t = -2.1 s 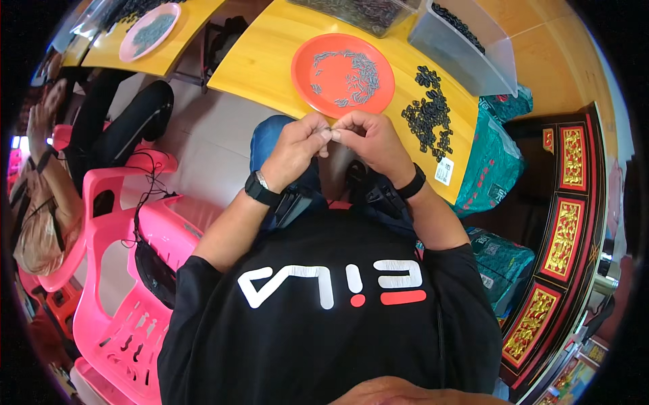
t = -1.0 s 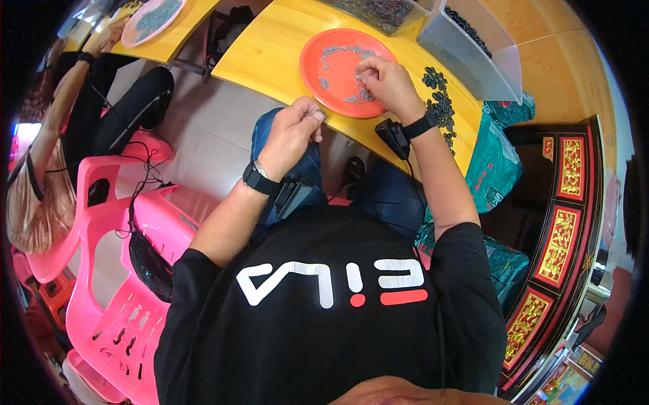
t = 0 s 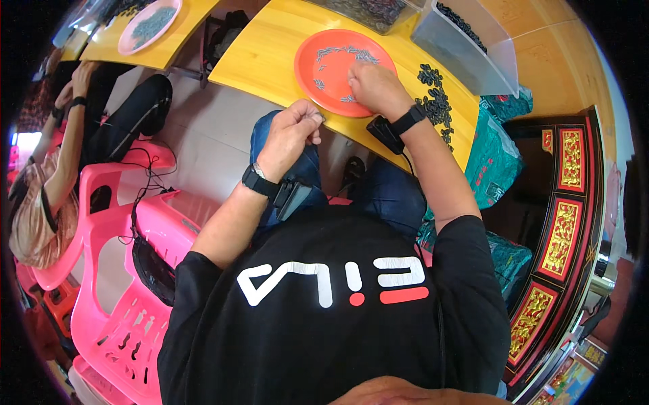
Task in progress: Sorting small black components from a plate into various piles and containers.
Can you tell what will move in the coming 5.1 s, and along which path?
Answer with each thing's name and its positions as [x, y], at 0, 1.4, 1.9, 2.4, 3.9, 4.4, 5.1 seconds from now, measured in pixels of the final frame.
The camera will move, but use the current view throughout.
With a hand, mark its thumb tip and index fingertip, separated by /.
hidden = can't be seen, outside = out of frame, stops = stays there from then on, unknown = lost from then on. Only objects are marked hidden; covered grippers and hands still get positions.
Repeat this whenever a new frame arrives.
small black plastic insert: [321, 115] [325, 118] [324, 119] [323, 118] hidden [326, 123] [334, 125]
left hand: [319, 117]/[320, 122] [321, 119]/[320, 123] [320, 120]/[319, 124] [320, 119]/[320, 125] [409, 212]/[414, 205] [318, 121]/[323, 125] [329, 121]/[331, 126]
right hand: [354, 80]/[355, 77] [336, 110]/[332, 112] [334, 111]/[331, 113] [330, 118]/[327, 121] [327, 113]/[305, 120] [428, 91]/[429, 86] [422, 94]/[419, 85]

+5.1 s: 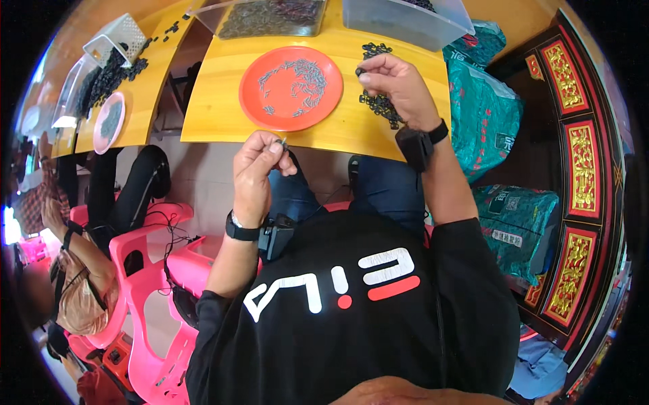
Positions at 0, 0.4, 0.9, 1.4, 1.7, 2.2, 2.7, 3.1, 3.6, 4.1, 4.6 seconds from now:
small black plastic insert: [282, 145] [310, 127] [303, 131] stops
black oval plastic housing: [361, 72] [321, 106] [307, 119] [308, 120] [308, 119] [306, 125] [308, 120] [304, 125] stops
left hand: [275, 143]/[280, 146] [304, 128]/[306, 131] [297, 131]/[298, 139] stops
right hand: [365, 77]/[359, 69] [335, 103]/[325, 98] [321, 114]/[309, 113] [318, 118]/[309, 114] [318, 118]/[309, 114] [316, 122]/[307, 118] [318, 118]/[308, 114] [314, 122]/[305, 118] [315, 121]/[307, 119] [311, 123]/[303, 120] [311, 125]/[303, 122]

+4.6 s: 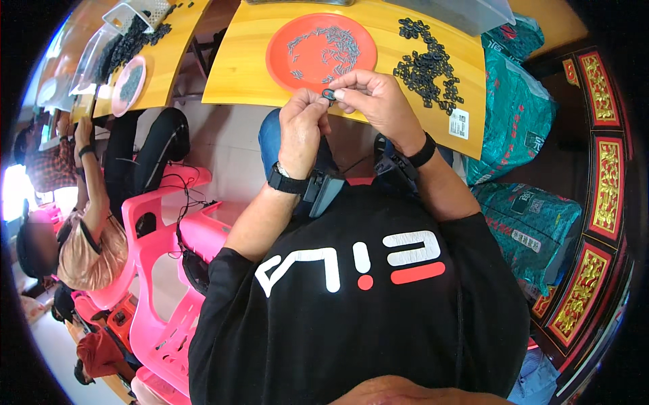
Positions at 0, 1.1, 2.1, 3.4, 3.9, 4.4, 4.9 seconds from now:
left hand: [322, 100]/[324, 107] [323, 106]/[319, 92] [324, 111]/[318, 96] [327, 110]/[323, 108] [316, 102]/[311, 103] [306, 98]/[302, 99] [315, 104]/[310, 103]
right hand: [339, 92]/[331, 89] [337, 102]/[329, 89] [335, 110]/[326, 98] outside [413, 27]/[415, 26] [382, 33]/[381, 31] [414, 55]/[410, 50]

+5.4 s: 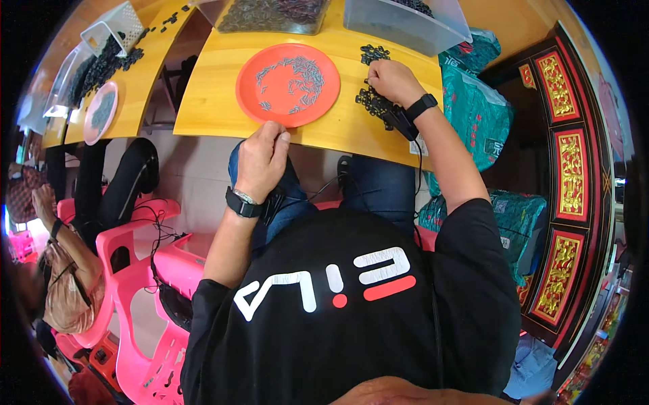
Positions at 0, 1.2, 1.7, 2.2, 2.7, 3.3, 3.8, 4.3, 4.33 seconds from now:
small black plastic insert: hidden [302, 136] [293, 130] [273, 123] [270, 122] [274, 123] stops
left hand: [285, 135]/[280, 135] [298, 137]/[301, 140] [289, 130]/[293, 135] [272, 124]/[273, 125] [271, 123]/[272, 127] stops
right hand: [374, 80]/[376, 80] [309, 137]/[307, 135] [303, 122]/[300, 120] [298, 80]/[294, 72] [302, 82]/[301, 79] [305, 80]/[310, 79] [302, 84]/[306, 81] [302, 71]/[305, 71] [303, 71]/[305, 71]

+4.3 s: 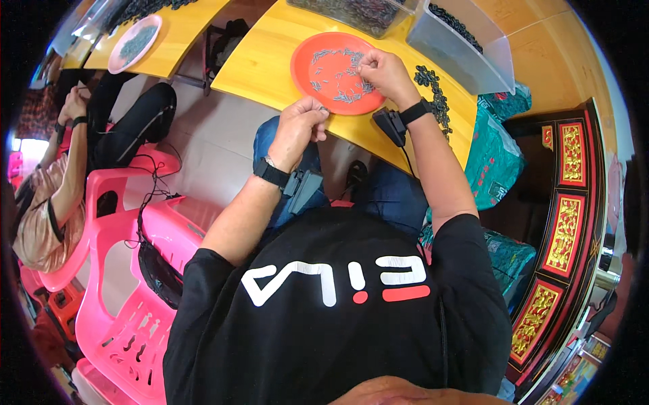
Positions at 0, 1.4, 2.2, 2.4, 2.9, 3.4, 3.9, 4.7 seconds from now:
small black plastic insert: [324, 110] [319, 108] [322, 109] [325, 109] [335, 113] [336, 116] [333, 118] [326, 113]
small metal spring: hidden hidden [353, 73] [357, 76] [340, 99] [339, 110] [333, 114] [329, 111]
left hand: [324, 112]/[324, 116] [319, 109]/[319, 113] [320, 110]/[322, 114] [323, 110]/[326, 114] [334, 115]/[336, 118] [336, 118]/[335, 123] [334, 120]/[337, 124] [325, 117]/[326, 123]
right hand: [359, 70]/[360, 70] [349, 87]/[350, 86] [358, 73]/[357, 74] [359, 78]/[359, 83] [348, 100]/[344, 105] [344, 109]/[343, 113] [339, 114]/[339, 117] [411, 105]/[409, 104]

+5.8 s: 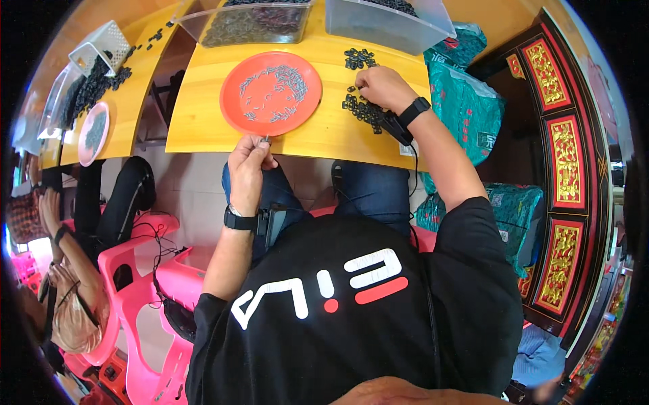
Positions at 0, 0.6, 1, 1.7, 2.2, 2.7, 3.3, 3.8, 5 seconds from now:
black oval plastic housing: hidden [328, 93] [304, 98] [268, 140] [278, 129] [276, 125] [274, 129] [284, 124] [282, 128]
left hand: [263, 142]/[267, 146] [265, 144]/[269, 147] [264, 143]/[267, 147] [250, 139]/[260, 137] [256, 138]/[263, 141] [264, 141]/[269, 144] [268, 143]/[272, 145] stops
right hand: [363, 90]/[360, 86] [336, 92]/[320, 84] [313, 102]/[298, 93] [277, 140]/[265, 131] [286, 128]/[278, 126] [288, 120]/[280, 121] [283, 128]/[277, 124] [289, 124]/[278, 120] [289, 122]/[281, 121]

